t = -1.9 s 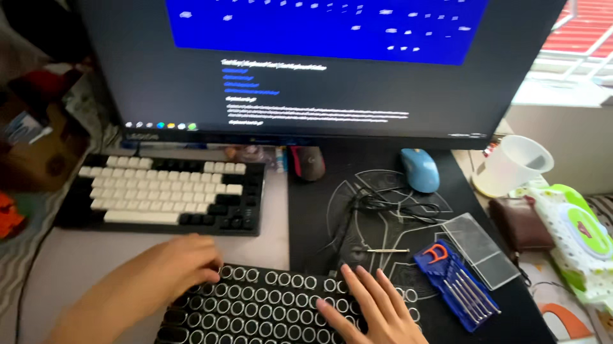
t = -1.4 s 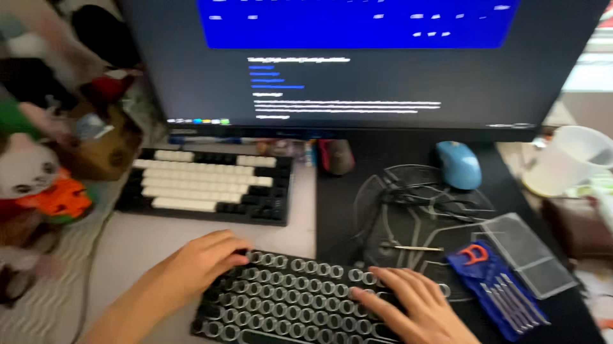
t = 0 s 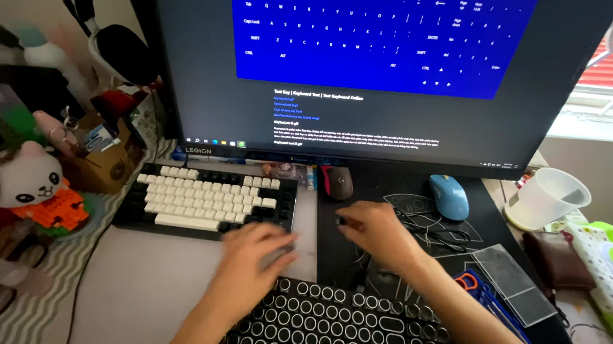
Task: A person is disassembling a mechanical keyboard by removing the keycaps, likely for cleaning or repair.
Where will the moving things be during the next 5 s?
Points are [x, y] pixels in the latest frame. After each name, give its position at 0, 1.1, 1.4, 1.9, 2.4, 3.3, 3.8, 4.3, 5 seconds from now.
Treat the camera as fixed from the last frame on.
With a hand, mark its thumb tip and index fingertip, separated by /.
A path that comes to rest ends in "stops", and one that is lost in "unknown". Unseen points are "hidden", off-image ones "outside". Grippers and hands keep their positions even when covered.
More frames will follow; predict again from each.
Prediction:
bundled black USB cable: [431, 234] [431, 234] [431, 234] [401, 222] [410, 231] [418, 229] [472, 233] [466, 300] [456, 338]
left hand: [296, 257]/[300, 237] [329, 229]/[330, 209] [269, 275]/[276, 266] [274, 290]/[279, 280] [280, 295]/[282, 287] [343, 239]/[342, 238] [393, 279]/[388, 249] [432, 277]/[423, 281] [445, 301]/[450, 296]
right hand: [342, 230]/[335, 214] [360, 230]/[354, 213] [415, 250]/[407, 238] [406, 233]/[402, 209] [415, 254]/[412, 216] [445, 251]/[434, 227] [487, 206]/[464, 214] [494, 300]/[478, 307] outside/[483, 336]

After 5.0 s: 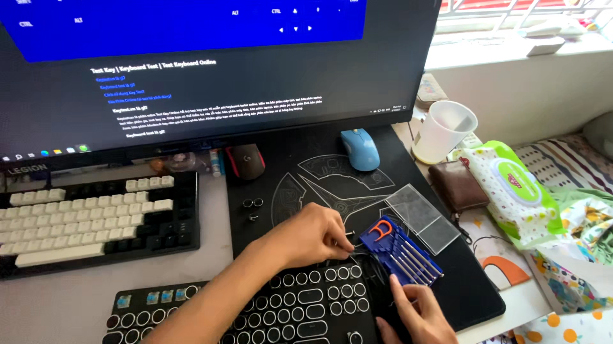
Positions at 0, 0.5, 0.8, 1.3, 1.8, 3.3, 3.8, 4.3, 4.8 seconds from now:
round black keycap: [247, 203] [247, 203] [247, 203] [247, 203] [247, 203] [241, 202] [232, 205] stops
round black keycap: hidden hidden [166, 301] [231, 244] [278, 204] [265, 194] [251, 201] stops
left hand: [348, 258]/[353, 252] [156, 274]/[177, 261] outside/[150, 309] outside/[149, 313] [237, 233]/[232, 231] [252, 213]/[251, 192] [200, 305]/[208, 290] [202, 308]/[205, 295] [215, 282]/[223, 253]
right hand: [380, 317]/[391, 276] [373, 285]/[366, 259] [182, 311]/[178, 303] [188, 301]/[187, 306] [281, 211]/[273, 203] [278, 204]/[262, 181] [215, 301]/[203, 284] [205, 296]/[217, 305] [267, 222]/[260, 209]

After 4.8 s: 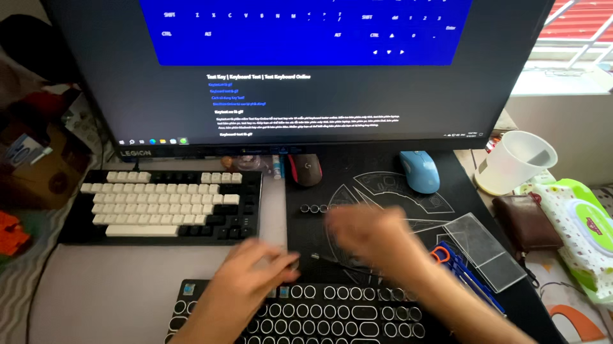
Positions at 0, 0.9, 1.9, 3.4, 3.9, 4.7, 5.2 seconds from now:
left hand: [289, 282]/[298, 255] [351, 217]/[348, 194] [303, 306]/[306, 291] [365, 213]/[363, 206] [366, 215]/[364, 201] [329, 302]/[325, 307] [387, 223]/[384, 214]
right hand: [338, 233]/[331, 218] [359, 216]/[361, 202] [315, 297]/[307, 298] [385, 213]/[377, 204] [394, 218]/[387, 205] [342, 299]/[356, 303] [410, 215]/[404, 207]

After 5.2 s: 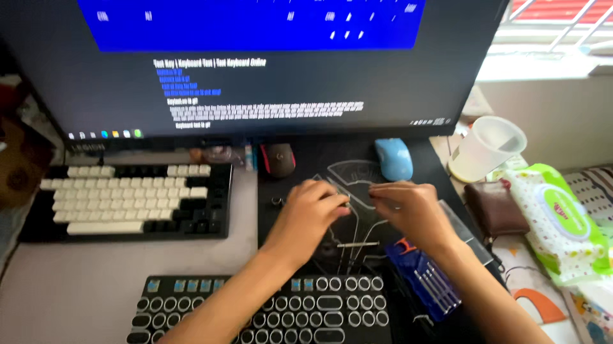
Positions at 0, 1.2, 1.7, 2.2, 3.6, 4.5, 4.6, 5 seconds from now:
round black keycap: hidden [365, 195] [365, 195] [365, 195] hidden [384, 196] stops
left hand: [350, 213]/[349, 204] [276, 290]/[284, 274] [331, 309]/[331, 281] [330, 298]/[333, 293] [396, 211]/[385, 203] [365, 208]/[366, 190] [363, 205]/[364, 193] [353, 215]/[354, 196]

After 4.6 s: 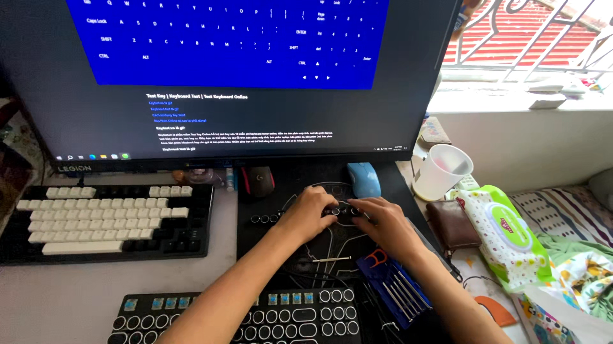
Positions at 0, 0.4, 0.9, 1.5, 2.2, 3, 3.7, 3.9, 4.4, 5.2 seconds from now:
clear plastic case lid: [417, 256] [417, 256] [417, 256] [417, 256] [417, 256] [417, 256] [412, 246] [438, 245] [433, 260] [423, 266]
left hand: [335, 219]/[336, 208] [324, 227]/[325, 209] outside/[295, 330] [338, 313]/[333, 302] [333, 300]/[336, 282] [376, 218]/[372, 210] [385, 248]/[387, 235] [396, 270]/[392, 252] [426, 327]/[398, 263] [419, 328]/[397, 260]
right hand: [357, 219]/[348, 201] [351, 220]/[347, 206] [331, 311]/[322, 297] [336, 306]/[327, 291] [359, 292]/[354, 280] [385, 215]/[381, 207] [411, 265]/[417, 233] [463, 249]/[439, 233] [433, 257]/[430, 240] [428, 267]/[420, 241]

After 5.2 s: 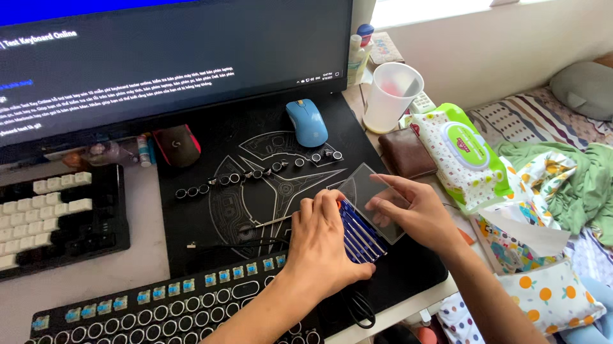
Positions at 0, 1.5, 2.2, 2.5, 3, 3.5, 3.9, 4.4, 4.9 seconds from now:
blue screwdriver set case: [354, 234] [356, 232] [347, 233] [354, 222] [347, 223] stops
left hand: [372, 270]/[342, 204] [382, 264]/[342, 193] outside/[84, 328] [73, 339]/[71, 309] outside/[46, 326] outside/[45, 343] outside outside outside
right hand: [377, 204]/[368, 178] [381, 203]/[381, 177] [360, 233]/[360, 218] [368, 225]/[372, 215] [304, 286]/[295, 266] [326, 284]/[320, 258] [339, 286]/[332, 257] outside outside

